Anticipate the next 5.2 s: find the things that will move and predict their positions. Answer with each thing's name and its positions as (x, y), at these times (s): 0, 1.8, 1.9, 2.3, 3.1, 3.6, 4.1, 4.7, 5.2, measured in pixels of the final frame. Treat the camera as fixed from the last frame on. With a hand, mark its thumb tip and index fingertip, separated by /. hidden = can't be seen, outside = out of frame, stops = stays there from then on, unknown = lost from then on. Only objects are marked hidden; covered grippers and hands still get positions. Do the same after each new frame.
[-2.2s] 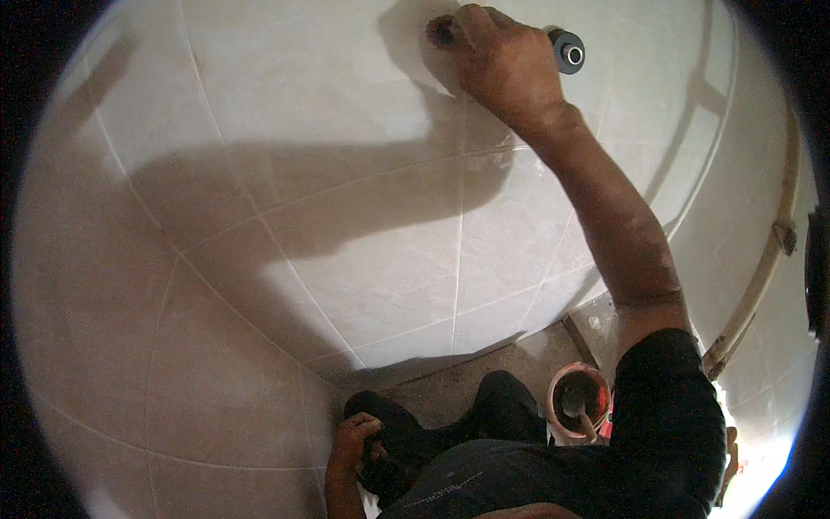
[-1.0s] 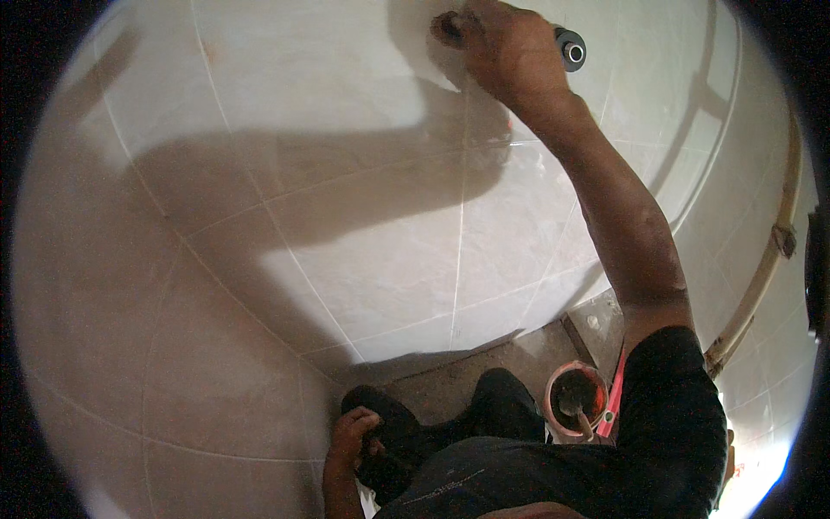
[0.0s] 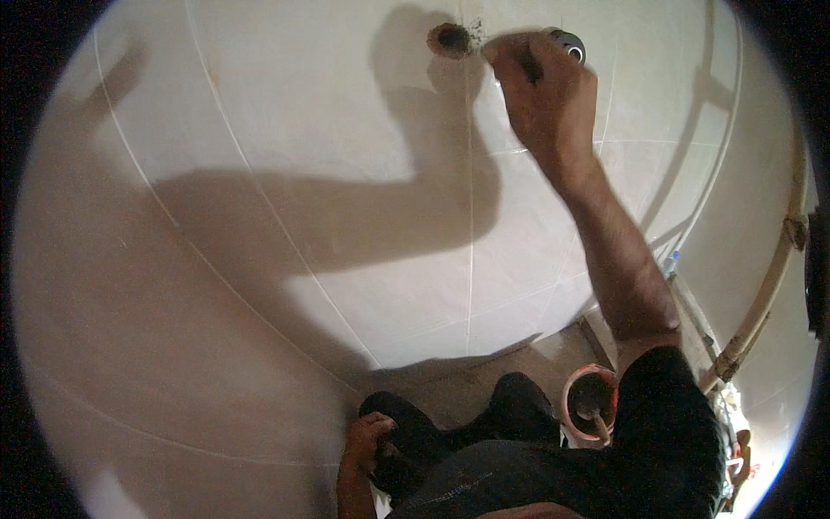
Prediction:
right hand: (494, 50)/(498, 47) (467, 43)/(483, 46) (456, 39)/(473, 40) (462, 35)/(479, 41) (474, 35)/(489, 39) (461, 26)/(475, 31) (475, 23)/(485, 32) (469, 29)/(483, 33) (461, 37)/(470, 37)

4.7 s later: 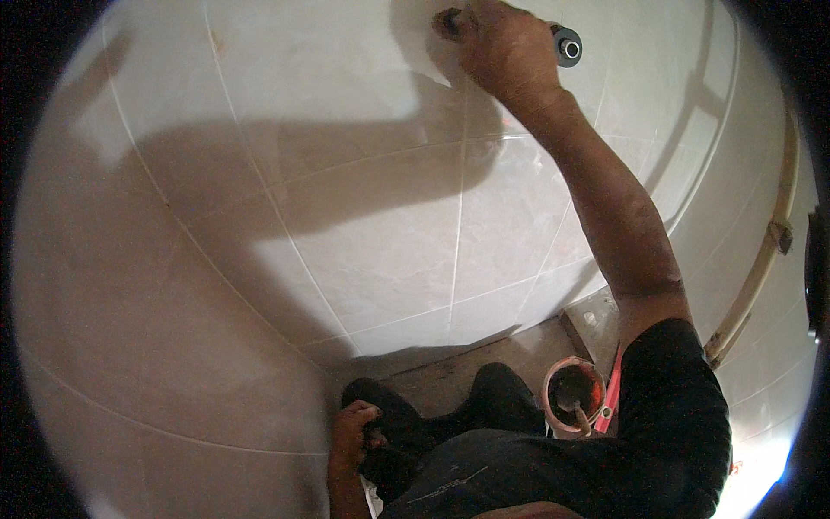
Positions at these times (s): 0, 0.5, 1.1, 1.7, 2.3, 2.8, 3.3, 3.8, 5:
black shower mixer faucet: (388, 462) (385, 460) (398, 460) (397, 462) (394, 465) (393, 461) (390, 444) (413, 360) (564, 87)
left hand: (371, 410)/(373, 413) (366, 409)/(368, 412) (380, 415)/(383, 417) (381, 413)/(383, 415) (376, 417)/(380, 419) (375, 414)/(377, 416) (349, 402)/(352, 403) (312, 305)/(344, 308) (424, 29)/(477, 38)
right hand: (466, 14)/(478, 19) (458, 22)/(466, 23) (464, 46)/(477, 44) (465, 29)/(478, 34) (455, 25)/(475, 23) (466, 24)/(476, 30) (461, 38)/(474, 35) (459, 369)/(463, 312) (641, 136)/(577, 83)

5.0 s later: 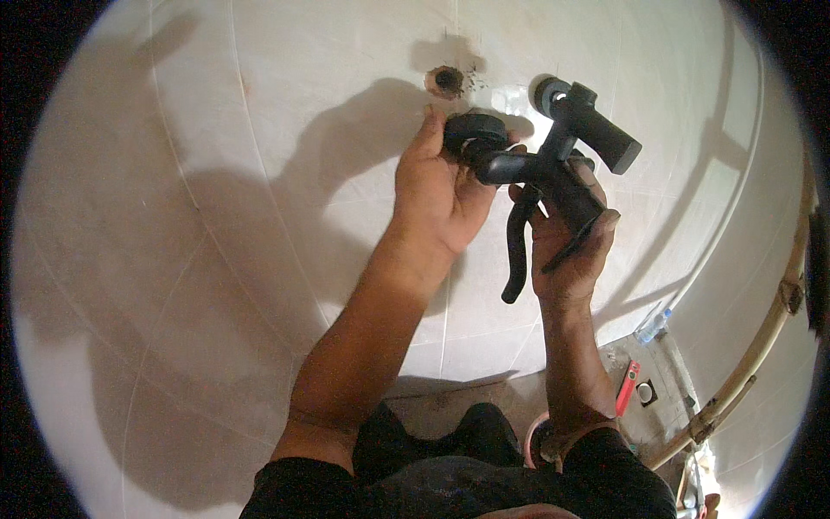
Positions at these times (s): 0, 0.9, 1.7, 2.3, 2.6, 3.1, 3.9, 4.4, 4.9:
black shower mixer faucet: (555, 169) (549, 154) (551, 166) (551, 169) (543, 153) (528, 144) (529, 149) (539, 155) (565, 192)
left hand: (426, 105)/(477, 113) (516, 177)/(468, 131) (507, 170)/(475, 134) (502, 172)/(499, 121) (498, 156)/(504, 113) (505, 151)/(494, 105) (502, 157)/(495, 112) (507, 165)/(497, 125) (473, 239)/(432, 199)
right hand: (628, 221)/(575, 160) (640, 197)/(574, 141) (639, 195)/(576, 152) (624, 184)/(563, 159) (590, 162)/(558, 149) (556, 167)/(574, 146) (568, 152)/(586, 132) (587, 154)/(591, 137) (592, 182)/(595, 167)

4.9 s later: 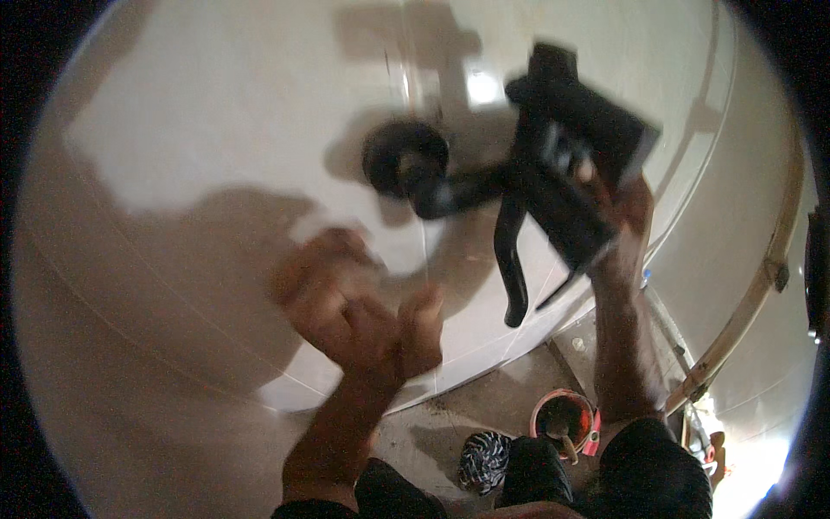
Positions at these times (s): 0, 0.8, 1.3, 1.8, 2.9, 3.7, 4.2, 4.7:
black shower mixer faucet: (545, 182) (528, 222) (539, 238) (537, 232) (557, 160) (517, 249) (520, 286) (525, 277)
left hand: (436, 281)/(369, 238) (417, 203)/(444, 248) (428, 226)/(448, 255) (417, 218)/(457, 248) (620, 66)/(604, 73) (579, 215)/(577, 199) (575, 212)/(584, 216) (575, 205)/(580, 209)
right hand: (581, 169)/(578, 145) (567, 201)/(566, 176) (565, 356)/(558, 360) (482, 257)/(459, 249) (486, 203)/(447, 219) (473, 285)/(447, 275) (467, 350)/(473, 338) (406, 296)/(403, 309)

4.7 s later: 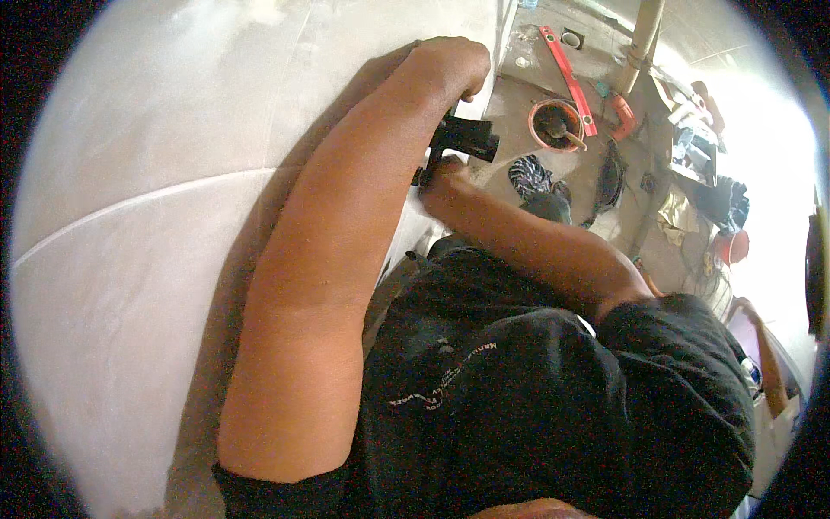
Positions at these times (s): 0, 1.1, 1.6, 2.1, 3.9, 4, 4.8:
black shower mixer faucet: (460, 136) (446, 137) (444, 147) (450, 142) stops
left hand: (456, 97)/(458, 86) (420, 174)/(428, 198) (410, 183)/(425, 181) (432, 174)/(428, 176) (435, 168)/(425, 174) (435, 168)/(425, 174) (427, 171)/(422, 172)
right hand: (420, 184)/(424, 188) (404, 168)/(391, 172) (506, 168)/(507, 169) (439, 97)/(450, 99) (444, 88)/(441, 95) (443, 86)/(439, 96) (439, 88)/(444, 88)

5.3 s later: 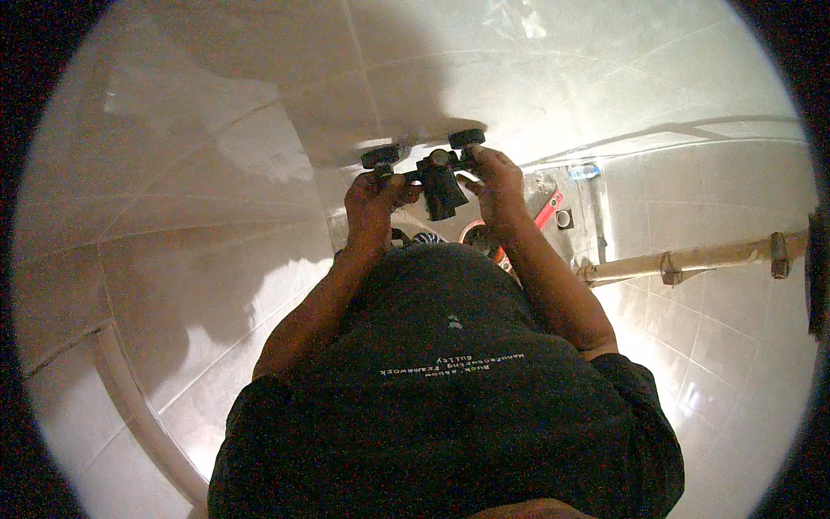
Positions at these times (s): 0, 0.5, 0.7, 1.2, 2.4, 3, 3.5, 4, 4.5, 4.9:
black shower mixer faucet: (438, 180) (440, 180) (441, 181) (440, 182) (407, 170) (401, 167) (422, 179) (425, 181) (434, 182) (436, 183)
left hand: (403, 178)/(395, 175) (401, 177)/(395, 174) (402, 179)/(396, 176) (402, 183)/(396, 178) (451, 137)/(456, 121) (431, 130)/(437, 112) (392, 179)/(385, 172) (395, 177)/(390, 177) stops
right hand: (480, 150)/(471, 152) (466, 155)/(465, 154) (474, 151)/(468, 153) (476, 150)/(470, 156) (442, 138)/(444, 148) (445, 141)/(455, 147) (469, 154)/(464, 156) (462, 154)/(459, 161) (473, 147)/(457, 159) (470, 145)/(460, 161)

